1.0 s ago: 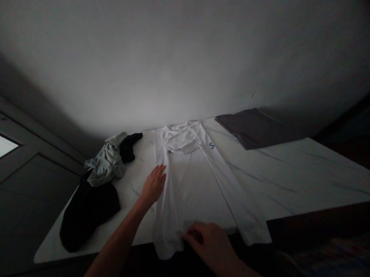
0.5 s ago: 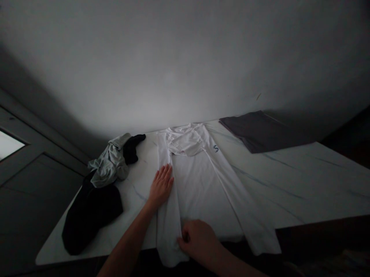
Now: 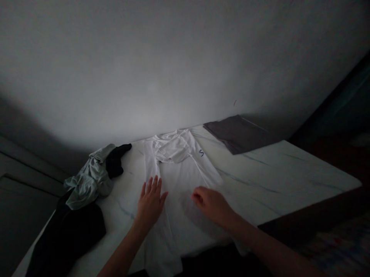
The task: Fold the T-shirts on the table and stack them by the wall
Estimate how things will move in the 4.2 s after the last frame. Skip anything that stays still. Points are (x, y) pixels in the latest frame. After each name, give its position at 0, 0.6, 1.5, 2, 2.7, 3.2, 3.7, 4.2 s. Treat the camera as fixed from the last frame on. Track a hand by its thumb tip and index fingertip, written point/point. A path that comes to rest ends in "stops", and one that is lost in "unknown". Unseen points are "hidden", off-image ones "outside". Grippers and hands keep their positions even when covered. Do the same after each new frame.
white long-sleeved shirt: (180, 192) (180, 192) (180, 192) (180, 192) (180, 192) (180, 192) (174, 157) (173, 155)
left hand: (166, 192)/(162, 179) (200, 167)/(204, 158) (207, 157)/(207, 149) (206, 158)/(204, 149) (165, 145)/(161, 139) (156, 144)/(155, 139) (154, 134)/(153, 135) (153, 134)/(152, 133)
right hand: (192, 197)/(191, 198) (200, 204)/(198, 186) (218, 213)/(218, 212) (211, 202)/(207, 184) (197, 152)/(191, 150) (175, 137)/(175, 132) (178, 129)/(178, 130) (178, 130)/(177, 128)

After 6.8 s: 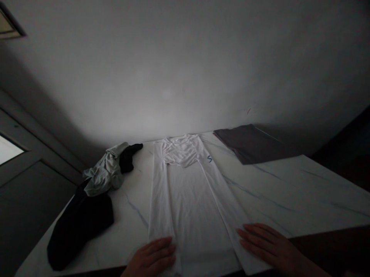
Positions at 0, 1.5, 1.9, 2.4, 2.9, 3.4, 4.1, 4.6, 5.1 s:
white long-sleeved shirt: (192, 196) (180, 161) (180, 161) (177, 157) (178, 152) (179, 153) (179, 154) (184, 146) (190, 137)
left hand: outside/(177, 261) (160, 137)/(160, 139) (159, 136)/(159, 137) (164, 140)/(164, 138) (161, 166)/(160, 160) (153, 168)/(151, 172) (155, 153)/(151, 152) unknown
right hand: (257, 250)/(240, 242) (193, 131)/(195, 134) (193, 132)/(195, 134) (187, 137)/(186, 134) (192, 158)/(193, 151) (210, 159)/(211, 156) (203, 147)/(205, 146) unknown

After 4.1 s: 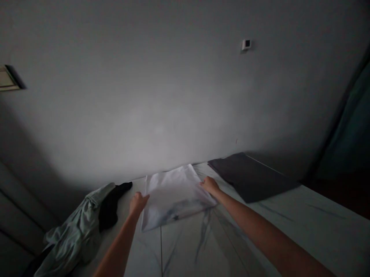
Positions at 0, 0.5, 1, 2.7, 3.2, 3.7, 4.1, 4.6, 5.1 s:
white long-sleeved shirt: (175, 195) (179, 186) (185, 175) (246, 177) (249, 169) (243, 181) stops

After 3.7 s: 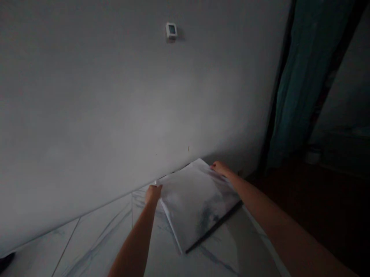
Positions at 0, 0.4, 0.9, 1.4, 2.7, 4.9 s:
right hand: (211, 167)/(211, 169) (202, 162)/(203, 163) (199, 160)/(200, 161) (205, 158)/(206, 162) (207, 175)/(205, 169) unknown

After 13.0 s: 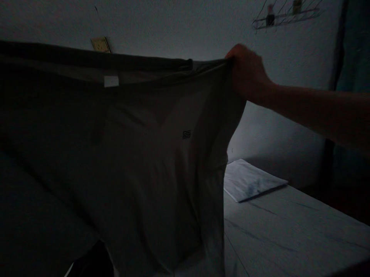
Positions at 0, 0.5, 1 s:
gray-green T-shirt: (133, 165) (151, 183) (166, 196)

